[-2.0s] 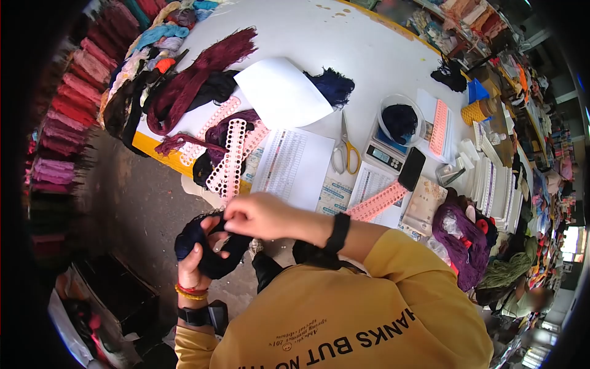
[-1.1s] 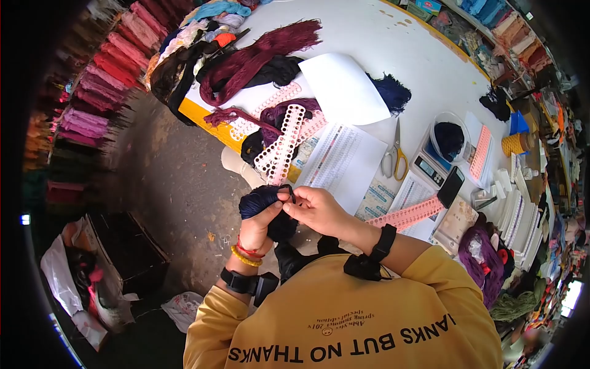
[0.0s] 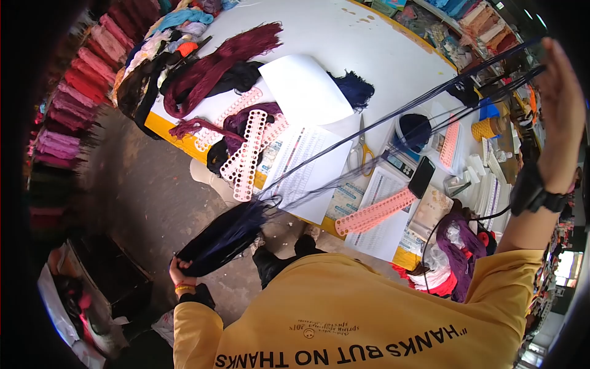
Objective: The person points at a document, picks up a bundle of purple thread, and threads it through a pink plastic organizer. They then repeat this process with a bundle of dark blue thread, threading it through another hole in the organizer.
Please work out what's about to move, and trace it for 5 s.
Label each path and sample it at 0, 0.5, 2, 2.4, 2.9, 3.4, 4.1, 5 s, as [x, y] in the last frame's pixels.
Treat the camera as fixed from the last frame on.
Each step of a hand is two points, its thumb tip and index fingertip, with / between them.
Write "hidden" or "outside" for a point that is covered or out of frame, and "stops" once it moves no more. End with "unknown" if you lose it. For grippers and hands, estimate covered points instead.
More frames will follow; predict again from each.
thick navy thread bundle: [219, 240] [197, 276] [232, 246] [237, 243] [235, 244] [219, 245] [112, 258] [104, 253]
thin navy thread bundle: [415, 130] [415, 130] [415, 130] [415, 130] [415, 130] [413, 127] [149, 211] [133, 220]
left hand: [174, 256]/[177, 261] [174, 265]/[177, 270] [207, 247]/[210, 253] [209, 248]/[212, 254] [208, 251]/[211, 258] [194, 242]/[197, 249] [103, 249]/[114, 232] [101, 245]/[103, 230]

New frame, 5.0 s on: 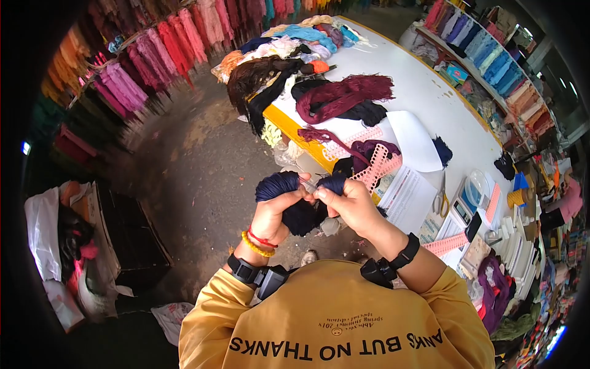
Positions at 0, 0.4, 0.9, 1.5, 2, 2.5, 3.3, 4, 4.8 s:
thick navy thread bundle: [288, 200] [277, 210] [223, 221] [214, 215] [318, 194] [324, 194] [316, 196] [306, 193] [326, 201]
thin navy thread bundle: [334, 183] [345, 192] [483, 202] [536, 223] [426, 222] [374, 206] [422, 171] [532, 176] [527, 235]
left hand: [300, 188]/[307, 175] [262, 193]/[270, 197] [172, 189]/[177, 189] [174, 180]/[182, 172] [292, 180]/[292, 139] [361, 212]/[363, 161] [333, 218]/[347, 180] [324, 206]/[328, 182] [294, 153]/[312, 146]
right hand: [321, 192]/[317, 198] [348, 192]/[357, 192] [553, 182]/[545, 171] [574, 206]/[568, 209] [418, 212]/[427, 207] [386, 222]/[392, 214] [461, 162]/[457, 179] unknown

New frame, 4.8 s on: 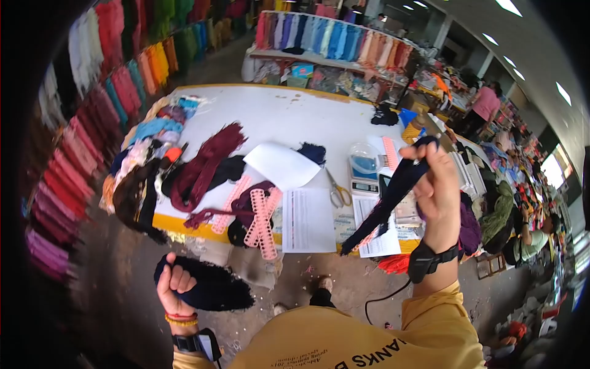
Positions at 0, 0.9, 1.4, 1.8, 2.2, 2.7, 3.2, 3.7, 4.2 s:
thick navy thread bundle: [208, 285] [190, 287] [193, 279] [220, 261] [259, 246] [258, 246] [251, 255] [241, 262] [225, 260]
thin navy thread bundle: [396, 189] [377, 216] [369, 209] [386, 213] [401, 212] [454, 165] [388, 215] [381, 217] [382, 221]
left hand: [164, 267]/[171, 254] [146, 262]/[152, 263] [143, 252]/[149, 252] [151, 241]/[160, 239] [187, 210]/[199, 208] [183, 213]/[194, 213] [192, 235]/[202, 234] [185, 243]/[192, 242] [187, 240]/[193, 240]
right hand: [434, 144]/[424, 154] [420, 178]/[410, 185] [417, 166]/[409, 172] [432, 175]/[424, 181] [434, 186]/[430, 194] [482, 125]/[480, 132] [355, 241]/[359, 241] [353, 244]/[356, 241] [289, 246]/[291, 235]

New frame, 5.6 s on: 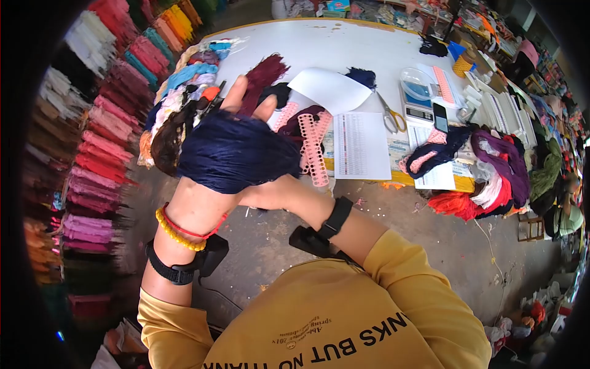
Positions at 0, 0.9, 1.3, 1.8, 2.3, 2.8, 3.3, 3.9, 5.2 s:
thick navy thread bundle: [236, 150] [258, 220] [278, 217] [279, 208] [306, 208] [294, 193] [323, 188] [380, 141] [417, 135]
left hand: [255, 147]/[277, 120] [264, 223]/[278, 192] [247, 198]/[291, 198] [303, 207]/[302, 198] [310, 226]/[302, 220] [273, 175]/[285, 168] [317, 191]/[333, 172] [401, 117]/[409, 122] [449, 114]/[440, 120]
right hand: [220, 197]/[207, 161] [292, 215]/[287, 204] [308, 188]/[296, 161] [289, 228]/[283, 193] [306, 193]/[308, 178] [309, 202]/[304, 175] [349, 172]/[344, 151] [422, 132]/[420, 111] [450, 138]/[452, 126]

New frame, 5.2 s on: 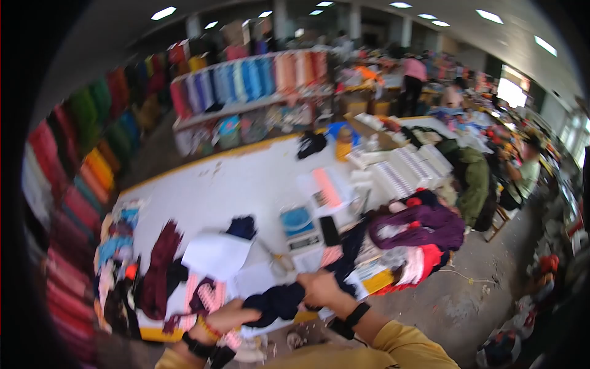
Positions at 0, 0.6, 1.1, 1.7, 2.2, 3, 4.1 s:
thick navy thread bundle: [274, 304] [187, 240] [205, 190] [231, 222] stops
thin navy thread bundle: [349, 251] [349, 251] [349, 251] [339, 272] [340, 269] [355, 222] [322, 217]
left hand: [258, 314]/[262, 313] [162, 229]/[167, 217] [175, 189]/[180, 185] [220, 262]/[223, 262] [287, 297]/[290, 299] [313, 255]/[308, 241] [303, 244]/[305, 242]
right hand: [305, 295]/[302, 283] [281, 282]/[281, 268] [306, 289]/[309, 284] [306, 306]/[308, 298] [312, 302]/[315, 298] [340, 222]/[342, 225] [325, 233]/[334, 232]

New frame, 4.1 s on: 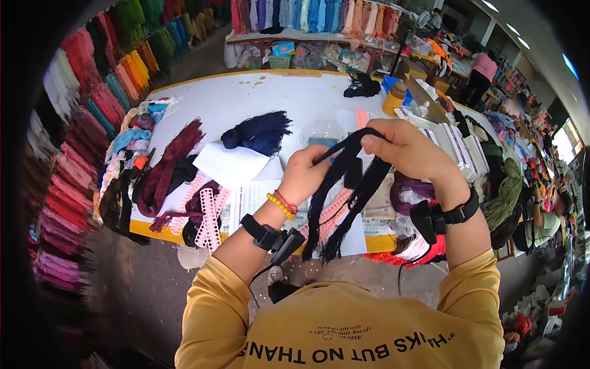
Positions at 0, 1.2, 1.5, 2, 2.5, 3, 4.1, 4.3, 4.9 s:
thin navy thread bundle: [355, 148] [430, 98] [425, 162] [355, 218] [166, 163] [55, 245] [152, 280] [153, 279] [169, 284]
left hand: [330, 157]/[332, 156] [321, 198]/[321, 205] [304, 228]/[306, 187] [368, 222]/[360, 221] [64, 159]/[77, 208] unknown
right hand: [363, 140]/[372, 148] [480, 106]/[470, 114] [460, 135]/[450, 138] [369, 223]/[371, 211] [315, 222]/[312, 226] [314, 273]/[316, 273] [147, 297]/[143, 273] [152, 293]/[142, 270] [169, 290]/[175, 283]

